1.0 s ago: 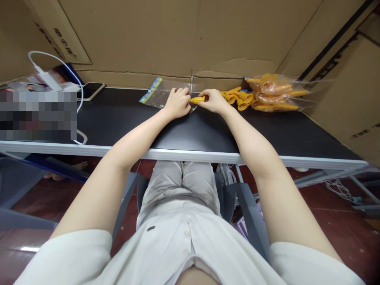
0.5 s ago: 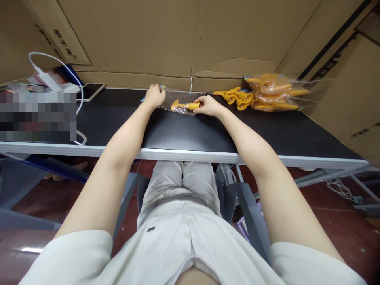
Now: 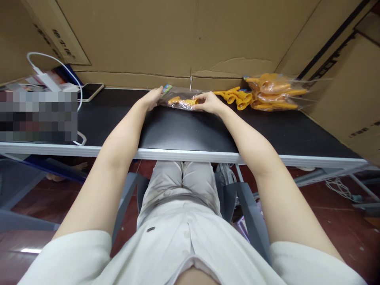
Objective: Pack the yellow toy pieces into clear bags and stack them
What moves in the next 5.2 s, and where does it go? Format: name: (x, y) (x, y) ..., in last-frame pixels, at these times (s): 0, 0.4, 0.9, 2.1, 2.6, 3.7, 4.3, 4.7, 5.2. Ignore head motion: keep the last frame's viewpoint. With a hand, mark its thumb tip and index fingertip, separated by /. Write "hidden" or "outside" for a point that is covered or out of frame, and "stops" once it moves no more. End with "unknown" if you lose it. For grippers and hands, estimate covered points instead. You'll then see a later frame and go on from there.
yellow toy horn piece: (184, 101) (179, 103) (176, 103) (173, 103) (175, 103) (178, 101) (174, 103) stops
left hand: (162, 86)/(168, 93) (165, 81)/(169, 92) (163, 75)/(164, 92) (154, 80)/(161, 94) (157, 84)/(163, 93) (161, 104)/(164, 99) (165, 98)/(169, 94) (170, 100)/(173, 98) (166, 99)/(171, 95)
right hand: (189, 111)/(190, 101) (184, 110)/(188, 101) (180, 110)/(185, 102) (176, 110)/(181, 109) (186, 104)/(187, 105) (188, 103)/(188, 99) (181, 110)/(185, 103) (185, 107)/(185, 103) (185, 107)/(184, 103)

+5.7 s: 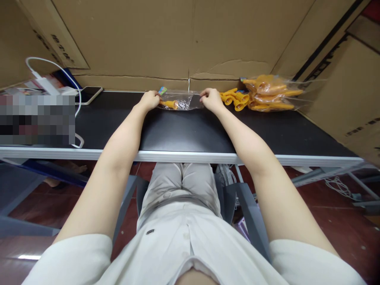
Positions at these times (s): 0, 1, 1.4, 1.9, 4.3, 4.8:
clear plastic bag with colorful header: (181, 100) (181, 100) (180, 100) (177, 99) (191, 105) (191, 104)
yellow toy horn piece: (168, 104) (168, 104) (169, 104) (166, 103) (179, 108) (179, 109)
yellow toy horn piece: (226, 98) (216, 97) (213, 97) (209, 99) (184, 99) (185, 99)
left hand: (160, 100)/(163, 100) (159, 100)/(159, 98) (160, 100)/(160, 97) (155, 99)/(156, 97) (170, 103)/(174, 104) (172, 104)/(176, 101)

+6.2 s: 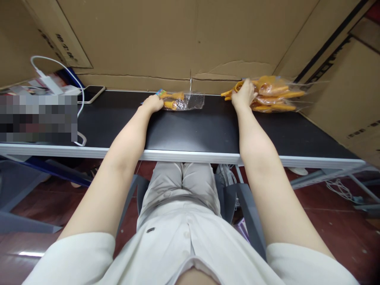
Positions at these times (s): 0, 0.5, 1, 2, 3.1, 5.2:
yellow toy horn piece: (175, 96) (175, 95) (175, 96) (180, 100) (174, 103) hidden
yellow toy horn piece: (239, 87) (203, 95) (194, 105) (195, 101) (189, 100) hidden
left hand: (161, 100)/(160, 100) (162, 102)/(160, 101) (161, 100)/(158, 99) (173, 105)/(176, 98) (164, 91)/(163, 96) (168, 99)/(166, 97)
right hand: (237, 89)/(242, 83) (197, 98)/(200, 91) (205, 111)/(205, 109) (199, 107)/(203, 99) (199, 107)/(200, 103) unknown

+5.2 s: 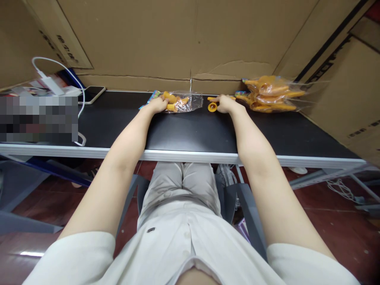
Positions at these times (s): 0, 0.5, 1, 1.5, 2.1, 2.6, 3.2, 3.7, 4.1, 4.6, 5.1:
clear plastic bag with colorful header: (178, 102) (178, 103) (187, 105) (187, 106) (188, 104) (184, 103) (182, 102) (185, 103) stops
yellow toy horn piece: hidden (205, 99) (197, 101) (190, 106) (189, 107) hidden hidden hidden hidden hidden hidden
yellow toy horn piece: hidden hidden (231, 99) (231, 99) (231, 99) (221, 101) (215, 103) (202, 100) (192, 102) (188, 101) hidden
left hand: (168, 100)/(166, 97) (169, 100)/(167, 97) (175, 94)/(181, 100) (175, 92)/(178, 97) (173, 93)/(176, 97) (169, 93)/(169, 97) (167, 93)/(168, 94) unknown

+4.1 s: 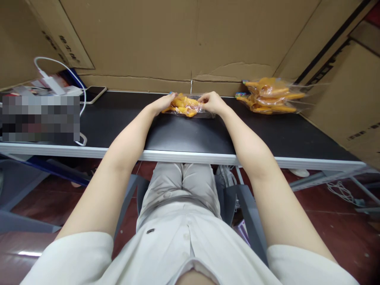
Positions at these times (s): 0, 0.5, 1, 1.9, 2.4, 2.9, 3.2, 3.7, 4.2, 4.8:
clear plastic bag with colorful header: (188, 105) (188, 105) (188, 105) (189, 111) (191, 116) (189, 118) stops
left hand: (175, 93)/(180, 93) (172, 92)/(176, 91) (174, 92)/(180, 93) (175, 94)/(177, 99) (174, 97)/(175, 99) (178, 100)/(173, 100) (175, 102)/(172, 102) (174, 101)/(173, 99) (171, 105)/(170, 100) (169, 108)/(171, 106)
right hand: (196, 109)/(197, 105) (197, 103)/(201, 96) (197, 108)/(199, 102) (212, 94)/(213, 93) (207, 102)/(206, 99) (203, 102)/(203, 102) (200, 104)/(200, 103) (201, 105)/(200, 100) (205, 106)/(202, 103) (207, 109)/(203, 108)

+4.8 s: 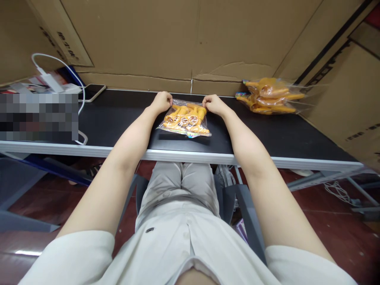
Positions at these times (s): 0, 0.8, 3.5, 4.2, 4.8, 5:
clear plastic bag with colorful header: (186, 118) (184, 119) hidden (285, 81) stops
left hand: (169, 107)/(171, 105) (175, 99)/(177, 100) (169, 95)/(170, 89) (152, 83)/(150, 81) (94, 92)/(64, 87) (92, 96)/(60, 90)
right hand: (207, 108)/(203, 107) (197, 107)/(204, 106) unknown

